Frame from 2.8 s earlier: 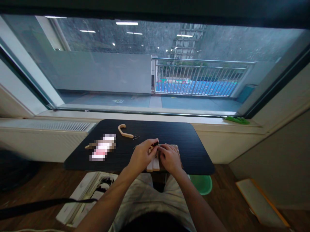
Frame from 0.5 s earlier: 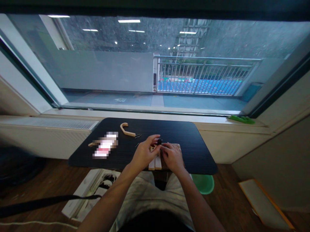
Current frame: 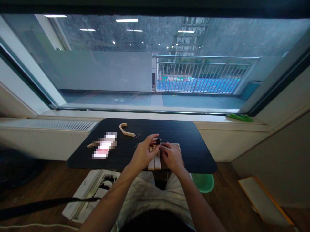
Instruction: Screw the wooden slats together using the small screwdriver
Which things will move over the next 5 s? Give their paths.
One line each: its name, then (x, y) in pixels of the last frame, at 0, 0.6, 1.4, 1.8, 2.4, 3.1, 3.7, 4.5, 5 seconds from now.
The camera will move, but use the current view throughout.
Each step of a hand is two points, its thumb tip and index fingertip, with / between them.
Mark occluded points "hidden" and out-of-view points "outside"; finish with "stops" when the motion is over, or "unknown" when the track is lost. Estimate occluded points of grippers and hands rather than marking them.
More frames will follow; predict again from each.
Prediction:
left hand: (158, 146)/(159, 135) (159, 145)/(161, 139) (156, 144)/(158, 138) (156, 145)/(159, 139) (154, 146)/(158, 140) (155, 146)/(158, 140) (161, 147)/(164, 142) stops
right hand: (164, 150)/(158, 147) (163, 150)/(158, 147) (163, 151)/(157, 147) (163, 151)/(157, 148) (163, 151)/(157, 147) (168, 149)/(161, 145) (169, 151)/(162, 148) (170, 152)/(163, 153) (169, 152)/(163, 153)

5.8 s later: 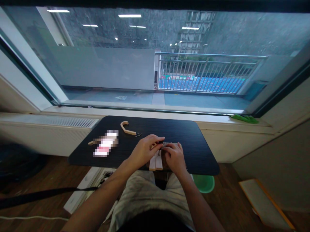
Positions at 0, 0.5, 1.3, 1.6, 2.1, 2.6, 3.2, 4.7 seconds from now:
right hand: (168, 151)/(161, 149) (176, 148)/(169, 145) (171, 147)/(168, 146) (171, 147)/(169, 148) (168, 149)/(167, 142) stops

